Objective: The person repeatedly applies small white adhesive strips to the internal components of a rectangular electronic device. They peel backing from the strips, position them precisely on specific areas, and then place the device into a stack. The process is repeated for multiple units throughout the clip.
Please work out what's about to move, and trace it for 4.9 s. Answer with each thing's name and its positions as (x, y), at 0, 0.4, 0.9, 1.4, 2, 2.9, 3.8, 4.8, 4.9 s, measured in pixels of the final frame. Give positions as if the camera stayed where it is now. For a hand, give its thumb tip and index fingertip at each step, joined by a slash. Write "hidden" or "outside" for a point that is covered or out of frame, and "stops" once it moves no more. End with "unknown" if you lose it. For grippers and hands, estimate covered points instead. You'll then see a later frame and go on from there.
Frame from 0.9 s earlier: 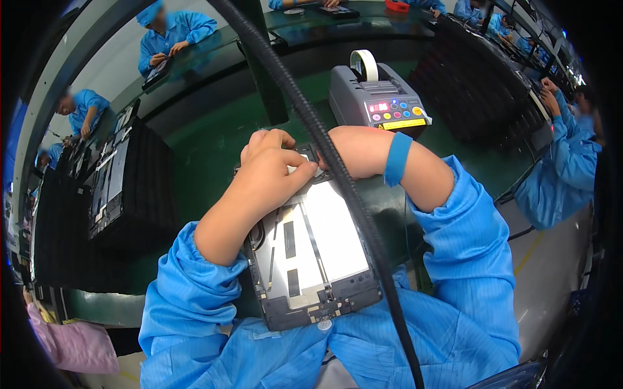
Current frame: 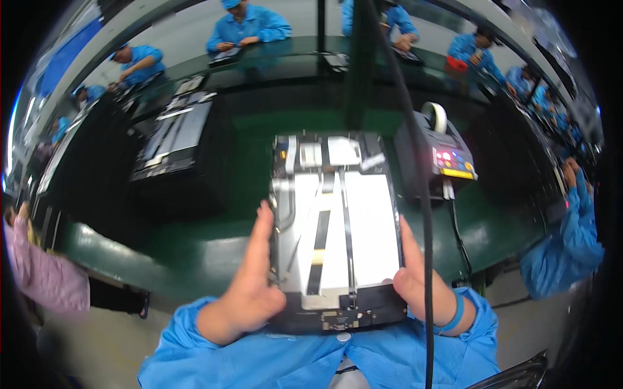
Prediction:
black tablet chassis with silver panel: (336, 231) (171, 110) (170, 124) stops
white adhesive strip: (446, 191) (446, 191) hidden hidden (358, 265) (340, 210) stops
white adhesive strip: (452, 191) (452, 191) hidden hidden hidden (314, 171) (312, 179) (338, 176) (337, 176)
left hand: (276, 289)/(267, 205) (104, 104)/(138, 94) (115, 120)/(140, 117) (126, 96)/(132, 85) (355, 271)/(352, 266) (316, 223)/(315, 206) (317, 222)/(321, 203) stops
right hand: (385, 269)/(387, 212) (192, 133)/(222, 103) (268, 190)/(267, 140) (451, 193)/(442, 200) (366, 275)/(365, 265) (324, 189)/(322, 175) (324, 194)/(325, 184) (334, 185)/(343, 190) (332, 184)/(343, 187)

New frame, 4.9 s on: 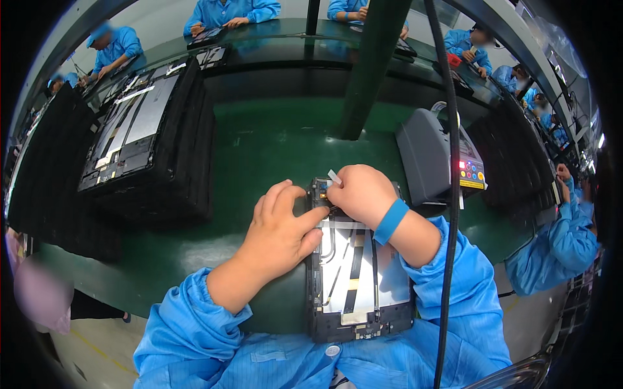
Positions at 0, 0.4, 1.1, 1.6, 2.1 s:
white adhesive strip: (335, 178) (339, 178) (349, 283) (368, 299) (402, 260)
left hand: (313, 234)/(323, 212) (313, 233)/(324, 210) (351, 296)/(351, 273) (371, 307)/(369, 293) (386, 260)/(396, 241)
right hand: (333, 190)/(343, 192) (354, 198)/(340, 190) (363, 284)/(360, 277) (376, 298)/(375, 289) (409, 263)/(410, 261)

